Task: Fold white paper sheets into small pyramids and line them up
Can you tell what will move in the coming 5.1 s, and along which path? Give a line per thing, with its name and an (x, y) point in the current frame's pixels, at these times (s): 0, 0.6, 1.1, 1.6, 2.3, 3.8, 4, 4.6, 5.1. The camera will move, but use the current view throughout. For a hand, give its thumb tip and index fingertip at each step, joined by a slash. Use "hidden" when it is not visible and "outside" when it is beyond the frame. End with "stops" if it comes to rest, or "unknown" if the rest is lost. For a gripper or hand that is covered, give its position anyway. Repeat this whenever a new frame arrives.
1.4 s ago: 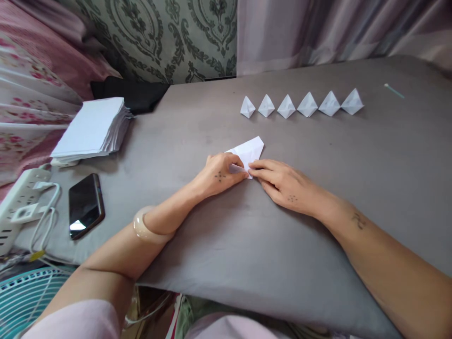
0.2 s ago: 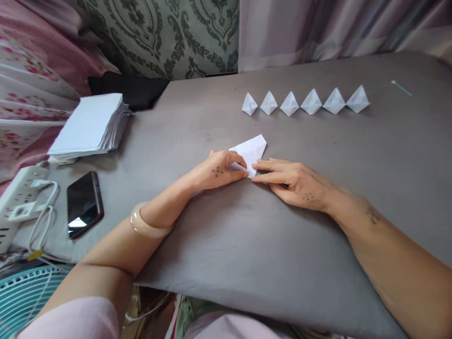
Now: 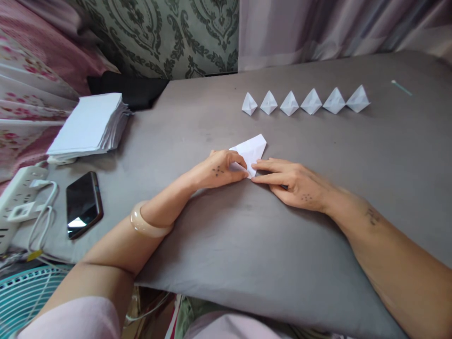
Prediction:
white folded paper sheet: (250, 153) (250, 152) (250, 152) (248, 156) (246, 156) (239, 158) (240, 158) (250, 156) (253, 155)
left hand: (248, 174)/(247, 174) (248, 174)/(246, 172) (247, 174)/(246, 172) (239, 161)/(232, 168) (231, 162)/(236, 155) (245, 188)/(231, 162) (230, 171)/(221, 155) (237, 155)/(240, 143) (245, 166)/(247, 155)
right hand: (273, 180)/(251, 184) (274, 180)/(252, 183) (273, 181)/(249, 183) (272, 181)/(251, 183) (268, 178)/(251, 184) (266, 179)/(251, 184) (261, 182)/(249, 185) (265, 179)/(242, 174) (261, 187)/(241, 187)

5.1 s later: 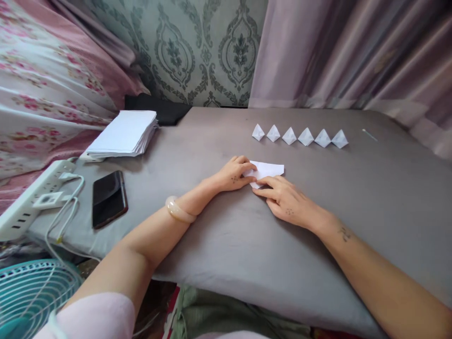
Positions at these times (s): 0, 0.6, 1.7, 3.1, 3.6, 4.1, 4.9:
left hand: (256, 180)/(257, 172) (257, 179)/(256, 181) (258, 181)/(257, 164) (242, 167)/(250, 170) (243, 167)/(243, 170) (227, 173)/(242, 172) (253, 169)/(238, 176)
right hand: (270, 197)/(252, 196) (265, 170)/(264, 165) (267, 171)/(263, 169) (279, 175)/(271, 174) (284, 175)/(275, 177) (286, 180)/(275, 180) (264, 181)/(272, 177)

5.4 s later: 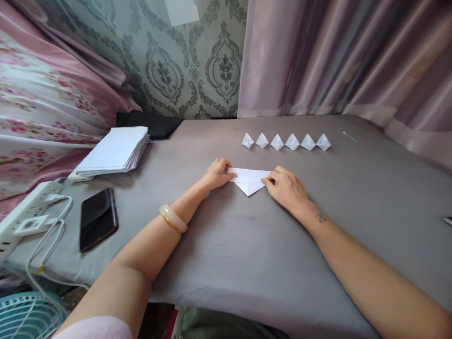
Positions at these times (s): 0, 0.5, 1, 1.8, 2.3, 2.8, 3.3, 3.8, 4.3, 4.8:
left hand: (235, 175)/(231, 169) (236, 176)/(235, 176) (240, 172)/(239, 173) (236, 180)/(236, 182) (236, 178)/(228, 182) (234, 178)/(225, 182) (232, 176)/(221, 182) (231, 177)/(226, 181) (233, 179)/(248, 171) (239, 184)/(256, 180)
right hand: (265, 179)/(267, 183) (265, 179)/(267, 161) (272, 180)/(270, 179) (271, 185)/(268, 188) (271, 180)/(273, 187) unknown

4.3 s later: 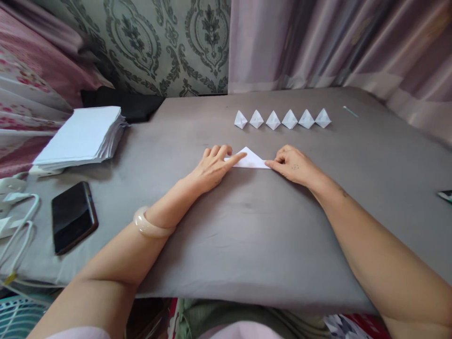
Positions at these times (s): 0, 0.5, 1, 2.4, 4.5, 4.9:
white folded paper sheet: (248, 159) (248, 158) (251, 159) (245, 160) (253, 165) (254, 177)
left hand: (225, 164)/(241, 153) (232, 168)/(251, 164) (232, 169)/(250, 165) (222, 167)/(228, 166) (304, 202)/(287, 224) (245, 155)/(244, 156)
right hand: (267, 162)/(277, 171) (267, 161)/(277, 170) (274, 160)/(279, 167) (264, 173)/(264, 168) (252, 166)/(251, 166) (252, 167)/(251, 169)

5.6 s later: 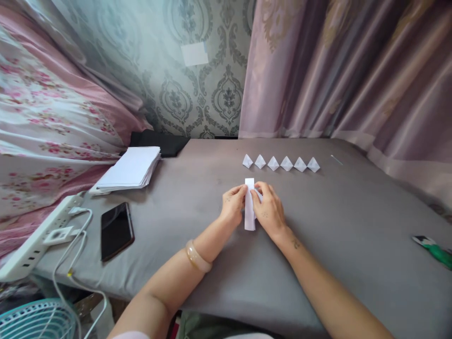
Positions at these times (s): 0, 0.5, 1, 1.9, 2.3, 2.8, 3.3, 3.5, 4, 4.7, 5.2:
white folded paper sheet: (250, 204) (250, 203) (250, 205) (254, 207) (255, 207) (251, 209) (240, 207) (237, 203) stops
left hand: (250, 184)/(249, 186) (249, 186)/(245, 187) (251, 187)/(247, 188) (256, 189)/(253, 189) (253, 187)/(254, 185) (250, 186)/(253, 187) (240, 180)/(242, 184) (235, 176)/(237, 181) (229, 174)/(232, 178) (234, 177)/(236, 180) (232, 177)/(233, 182)
right hand: (255, 191)/(254, 186) (255, 193)/(253, 185) (256, 191)/(253, 185) (257, 184)/(255, 184) (256, 184)/(253, 187) (252, 186)/(249, 192) (243, 190)/(244, 202) (242, 193)/(242, 203) (230, 183)/(232, 183) (236, 178)/(234, 177) (234, 180)/(231, 177)

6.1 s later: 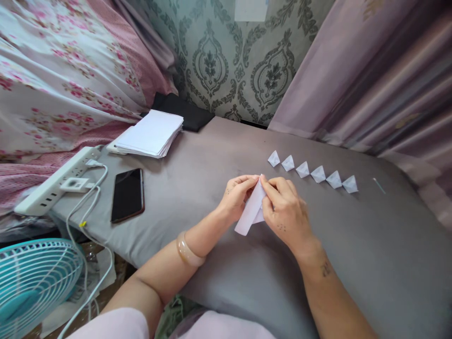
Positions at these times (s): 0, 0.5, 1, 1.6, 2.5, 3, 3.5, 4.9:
white folded paper sheet: (252, 208) (260, 207) (261, 210) (281, 225) (279, 171) (294, 187) (310, 188) (274, 188)
left hand: (263, 177)/(262, 182) (267, 179)/(265, 181) (268, 182)/(264, 187) (270, 186)/(276, 175) (263, 185)/(261, 188) (269, 194)/(269, 198) (280, 199)/(277, 198) (273, 174)/(276, 170)
right hand: (269, 195)/(257, 176) (271, 181)/(264, 182) (264, 187)/(262, 187) (271, 191)/(271, 195) (306, 178)/(270, 175) (296, 181)/(294, 177) (322, 180)/(317, 180) (281, 188)/(276, 176)

